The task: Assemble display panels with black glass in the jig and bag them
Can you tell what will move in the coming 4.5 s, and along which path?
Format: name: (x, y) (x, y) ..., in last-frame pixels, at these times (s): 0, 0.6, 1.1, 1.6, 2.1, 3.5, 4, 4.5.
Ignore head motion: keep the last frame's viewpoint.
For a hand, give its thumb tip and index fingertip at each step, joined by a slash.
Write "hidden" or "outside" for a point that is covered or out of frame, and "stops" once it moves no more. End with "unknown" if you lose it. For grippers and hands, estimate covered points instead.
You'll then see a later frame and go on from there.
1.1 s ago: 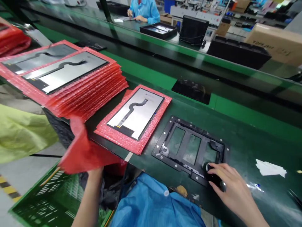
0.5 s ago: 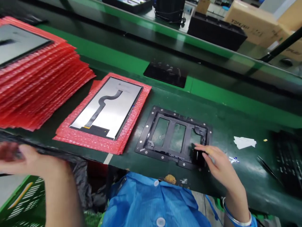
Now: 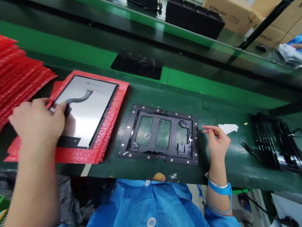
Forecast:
display panel with ribbon cable: (84, 110) (128, 130) (149, 133) (149, 132) (157, 131) (172, 138) stops
left hand: (66, 106)/(49, 102) (109, 135)/(93, 119) (140, 133)/(128, 123) (137, 130)/(124, 122) (143, 127)/(139, 113) (135, 137)/(134, 120) (135, 137)/(137, 122) (135, 137)/(139, 126)
right hand: (210, 130)/(203, 130) (179, 134)/(176, 131) (182, 134)/(179, 133) (216, 138)/(216, 141) (187, 159)/(183, 148) (190, 136)/(194, 129) (190, 134)/(193, 129) (185, 132)/(192, 128)

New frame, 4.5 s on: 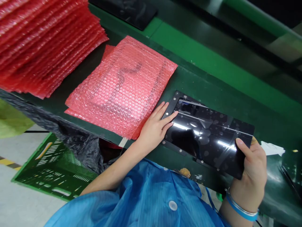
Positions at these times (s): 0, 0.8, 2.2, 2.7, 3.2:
display panel with ribbon cable: (210, 136) (192, 127) (190, 126) (179, 125) (177, 106)
left hand: (172, 123)/(178, 113) (193, 140)/(200, 128) (226, 115)/(228, 109) (194, 88)/(183, 92) (170, 76)/(166, 86)
right hand: (234, 137)/(238, 135) (243, 123)/(242, 133) (269, 124)/(239, 132) (272, 125)/(243, 130) (271, 132)/(247, 146)

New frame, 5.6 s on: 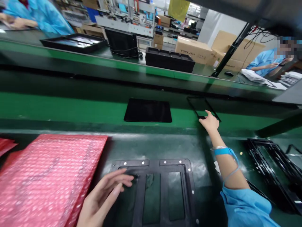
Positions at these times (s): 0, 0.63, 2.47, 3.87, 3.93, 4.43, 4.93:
display panel with ribbon cable: hidden (65, 219) (15, 211) (124, 213) (123, 213) (134, 207) (201, 148)
black plastic bezel frame: (204, 110) (155, 207) (181, 201) stops
red bubble wrap bag: (50, 183) (52, 189) hidden hidden hidden hidden hidden
left hand: (119, 185)/(122, 174) (20, 223)/outside outside outside/(89, 220) outside/(89, 220) outside/(111, 194) outside/(97, 194)
right hand: (202, 120)/(205, 112) outside/(181, 224) (202, 174)/(198, 169) (225, 195)/(228, 200) (226, 194)/(228, 200) outside (222, 210)/(221, 192)

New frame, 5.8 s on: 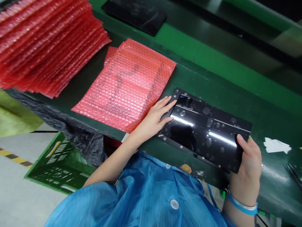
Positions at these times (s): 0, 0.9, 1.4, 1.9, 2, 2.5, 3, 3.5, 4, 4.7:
display panel with ribbon cable: (209, 132) (207, 131) (204, 129) (205, 126) (204, 125) (215, 130) (231, 130) (262, 135) (242, 105) (292, 103)
left hand: (175, 118)/(178, 102) (173, 117)/(180, 109) (174, 119)/(179, 109) (213, 167)/(225, 154) (216, 170)/(224, 156) (215, 145)/(223, 136) (218, 110)/(218, 107) (194, 91)/(191, 84) (173, 72)/(176, 83) (210, 101)/(199, 102)
right hand: (235, 134)/(235, 131) (234, 133)/(236, 129) (235, 130)/(239, 148) (233, 120)/(241, 132) (228, 120)/(241, 131) (233, 118)/(238, 129) (243, 116)/(242, 119) (275, 117)/(262, 135) (266, 122)/(245, 134) (278, 121)/(253, 124)

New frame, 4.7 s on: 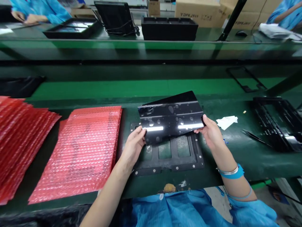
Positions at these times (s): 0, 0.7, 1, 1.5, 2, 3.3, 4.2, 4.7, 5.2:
display panel with ribbon cable: (171, 117) (123, 112) (113, 85) (85, 107) stops
display panel with ribbon cable: hidden hidden hidden hidden hidden hidden (84, 148) (91, 145) (83, 146)
black plastic bezel frame: (246, 79) (246, 79) (246, 79) (246, 79) (221, 72) (141, 175) (152, 166) stops
red bubble wrap bag: (83, 151) (83, 151) (83, 151) (83, 151) (83, 151) (67, 166) (73, 205) outside outside
left hand: (148, 129)/(147, 130) (131, 129)/(133, 126) (134, 132)/(143, 129) (145, 135)/(150, 136) (150, 135)/(159, 141) (62, 161)/(59, 169) unknown
right hand: (202, 114)/(197, 122) (181, 99)/(184, 103) (166, 81)/(167, 85) (196, 83)/(201, 82) (221, 90)/(228, 84) (189, 162)/(177, 157) (200, 123)/(199, 122) stops

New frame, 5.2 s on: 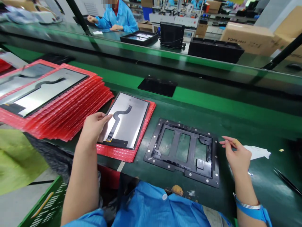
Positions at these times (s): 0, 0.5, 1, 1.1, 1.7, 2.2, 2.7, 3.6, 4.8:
display panel with ribbon cable: (124, 121) (152, 126) (180, 131) (214, 127) (193, 147) (191, 150) (192, 149) (191, 149) (180, 145)
left hand: (113, 115)/(105, 121) (138, 123)/(133, 115) (172, 131)/(171, 114) (165, 130)/(167, 112) (159, 141)/(158, 125) (160, 144)/(162, 130) (160, 144)/(166, 134) (163, 146)/(167, 137) (206, 169)/(209, 160)
right hand: (226, 140)/(222, 138) (205, 159)/(205, 145) (194, 151)/(188, 145) (228, 147)/(226, 140) (215, 146)/(219, 145) (210, 146)/(215, 145) (208, 145)/(214, 143) (208, 143)/(213, 145) (211, 134)/(219, 143)

